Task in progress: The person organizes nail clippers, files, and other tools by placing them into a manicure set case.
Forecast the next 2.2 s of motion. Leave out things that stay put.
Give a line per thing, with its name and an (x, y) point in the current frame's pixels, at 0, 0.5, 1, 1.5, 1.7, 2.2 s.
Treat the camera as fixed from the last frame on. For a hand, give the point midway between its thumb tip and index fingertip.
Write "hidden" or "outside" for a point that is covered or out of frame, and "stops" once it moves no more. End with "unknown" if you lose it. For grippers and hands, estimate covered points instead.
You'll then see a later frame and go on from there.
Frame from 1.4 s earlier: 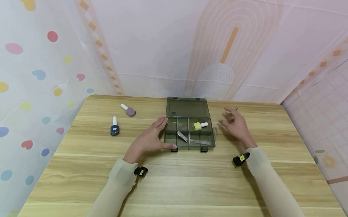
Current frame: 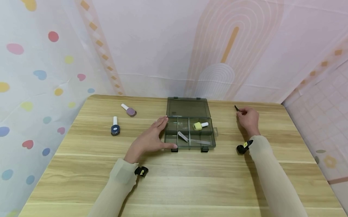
black nail clipper: (238, 109) (236, 110) (231, 111) (222, 113) (217, 114) (204, 119)
right hand: (229, 111) (229, 112) (224, 112) (215, 114) (211, 116) (200, 121)

